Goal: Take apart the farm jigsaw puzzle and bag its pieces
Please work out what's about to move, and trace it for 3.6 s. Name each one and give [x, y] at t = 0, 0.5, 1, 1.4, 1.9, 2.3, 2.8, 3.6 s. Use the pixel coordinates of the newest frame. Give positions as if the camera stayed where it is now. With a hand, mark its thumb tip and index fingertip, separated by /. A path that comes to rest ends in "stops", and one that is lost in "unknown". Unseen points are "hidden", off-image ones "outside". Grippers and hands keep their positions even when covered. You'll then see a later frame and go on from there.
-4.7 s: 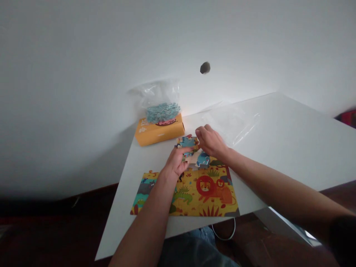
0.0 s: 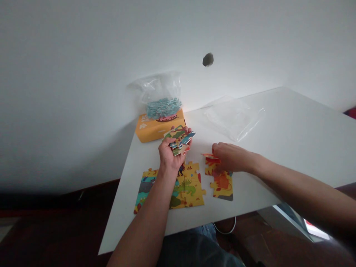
lion face jigsaw piece: [211, 159] [199, 153] [195, 143] [185, 134] [180, 136] [177, 135] [178, 136] [180, 136]
lion cub jigsaw piece: [225, 173] [225, 173] [225, 173] [225, 173] [223, 162] [223, 157] [216, 180] [215, 175]
left hand: [177, 139]/[176, 126] [175, 139]/[172, 128] [176, 139]/[173, 128] [182, 136]/[184, 128] [181, 137]/[180, 129] stops
right hand: [214, 174]/[214, 158] [207, 167]/[201, 146] [204, 145]/[205, 148] [196, 144]/[188, 137] [219, 162]/[212, 146] [228, 168]/[223, 161] [224, 194]/[213, 178] [213, 187]/[211, 173]

